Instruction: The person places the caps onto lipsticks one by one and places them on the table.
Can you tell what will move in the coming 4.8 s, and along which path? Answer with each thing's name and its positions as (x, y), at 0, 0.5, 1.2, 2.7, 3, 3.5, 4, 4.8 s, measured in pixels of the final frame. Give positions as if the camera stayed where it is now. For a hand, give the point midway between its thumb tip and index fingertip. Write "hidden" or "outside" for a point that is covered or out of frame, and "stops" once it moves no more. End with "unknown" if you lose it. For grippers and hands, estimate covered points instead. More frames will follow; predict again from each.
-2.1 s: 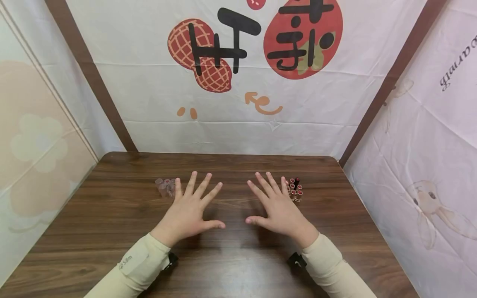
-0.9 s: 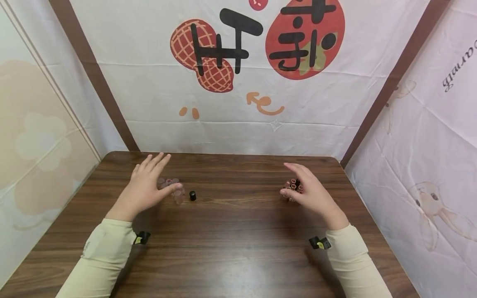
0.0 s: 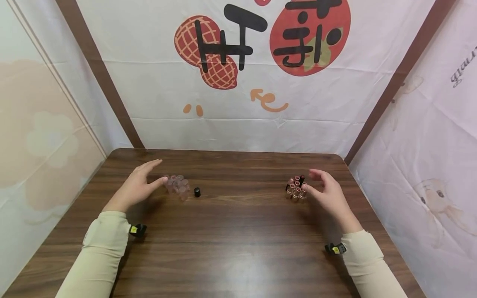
clear pink lipstick cap: (166, 179) (166, 179) (166, 178) (159, 175) (156, 170) (160, 168) (164, 167) (176, 167)
gold lipstick tube: (303, 194) (303, 194) (303, 194) (305, 193) (311, 189) (312, 178) (294, 178) (274, 179)
left hand: (155, 169) (154, 173) (158, 178) (152, 173) (150, 170) (154, 168) (158, 167) (170, 168)
right hand: (297, 178) (303, 190) (297, 198) (294, 197) (300, 193) (298, 181) (282, 183) (261, 186)

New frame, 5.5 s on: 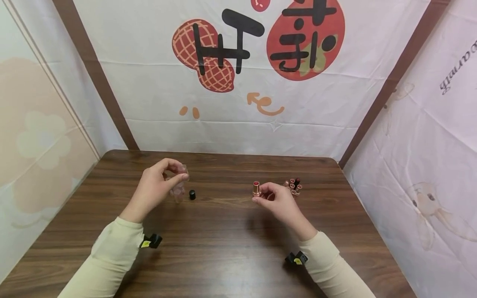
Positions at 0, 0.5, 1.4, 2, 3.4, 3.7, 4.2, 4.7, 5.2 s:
clear pink lipstick cap: (183, 171) (203, 179) (224, 197) (230, 205) (232, 207) (234, 202) (233, 181) (230, 172) (223, 171)
gold lipstick tube: (256, 190) (249, 196) (233, 213) (232, 217) (232, 214) (234, 210) (233, 188) (229, 178) (223, 177)
left hand: (176, 172) (196, 182) (216, 198) (222, 209) (225, 213) (224, 209) (204, 190) (172, 173) (157, 176)
right hand: (245, 197) (236, 205) (222, 218) (219, 220) (219, 221) (221, 214) (221, 194) (216, 184) (212, 181)

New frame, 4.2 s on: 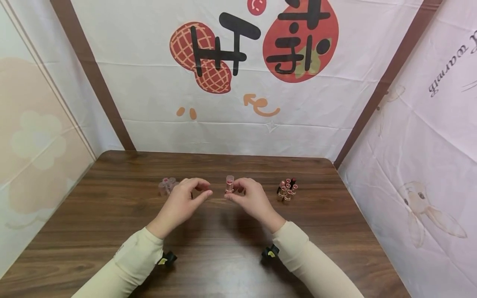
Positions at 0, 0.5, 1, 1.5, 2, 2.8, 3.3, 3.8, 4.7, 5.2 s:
clear pink lipstick cap: (230, 180) (227, 172) (220, 172) stops
gold lipstick tube: (230, 188) (226, 178) (220, 177) stops
clear pink lipstick cap: (162, 187) (162, 187) (162, 187) (162, 187) (162, 187) (161, 186) (163, 184) (163, 184) (159, 176) (169, 173)
left hand: (202, 190) (170, 173) (154, 176) (153, 183) (152, 184) (154, 185) (155, 186) (156, 187) (149, 177) (161, 175)
right hand: (218, 194) (213, 184) (209, 181) (208, 183) (208, 181) (224, 176) (239, 182) (255, 183) (291, 177) (288, 188)

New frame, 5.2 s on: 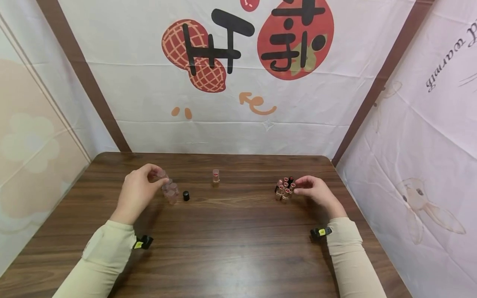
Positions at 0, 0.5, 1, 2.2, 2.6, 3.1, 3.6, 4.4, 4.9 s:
clear pink lipstick cap: (162, 175) (174, 175) (181, 176) (186, 177) (194, 182) (201, 189) (211, 198) (221, 208) (221, 207)
gold lipstick tube: (292, 189) (292, 189) (291, 190) (284, 171) (256, 190) (240, 204) (229, 214) (223, 222) (223, 220)
left hand: (156, 176) (169, 177) (174, 178) (179, 180) (187, 186) (195, 192) (204, 202) (214, 211) (213, 211)
right hand: (286, 186) (281, 192) (280, 193) (272, 179) (245, 195) (230, 209) (219, 219) (212, 225) (211, 224)

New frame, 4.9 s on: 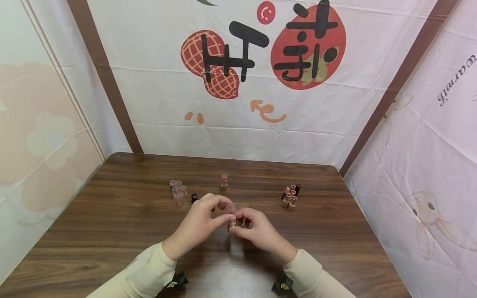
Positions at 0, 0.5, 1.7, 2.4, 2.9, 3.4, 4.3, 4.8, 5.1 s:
clear pink lipstick cap: (232, 209) (233, 211) (236, 213) (239, 195) (238, 177) (236, 177) stops
gold lipstick tube: (233, 223) (233, 220) (236, 218) (236, 201) (236, 184) stops
left hand: (224, 213) (225, 215) (228, 216) (216, 201) (199, 186) (180, 175) (157, 171) (155, 174) (157, 175)
right hand: (221, 226) (220, 224) (223, 221) (225, 204) (225, 188) (224, 186) (225, 184) (236, 181) (244, 185)

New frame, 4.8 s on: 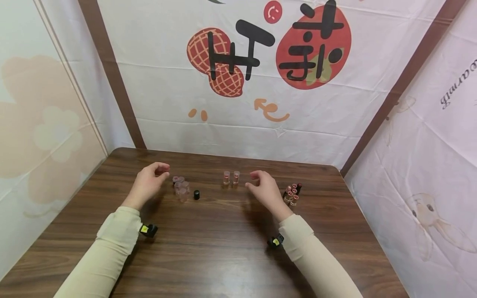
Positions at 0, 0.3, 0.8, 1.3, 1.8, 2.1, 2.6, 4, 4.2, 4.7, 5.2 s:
black cap with pink top: (175, 180) (175, 180) (175, 180) (175, 180) (175, 180) (176, 181) (176, 180) (192, 173) (195, 176) (198, 177) (200, 177)
black lipstick tube: (299, 188) (299, 188) (299, 188) (299, 188) (299, 188) (299, 188) (299, 188) (300, 188) (300, 188) (305, 182) (300, 173)
left hand: (159, 170) (161, 171) (161, 173) (165, 177) (164, 178) (168, 179) (169, 178) (186, 174) (187, 176) (191, 178) (193, 178)
right hand: (238, 179) (247, 183) (247, 191) (259, 183) (280, 173) (287, 171) (297, 174) (287, 192) (287, 191) (293, 185) (287, 176)

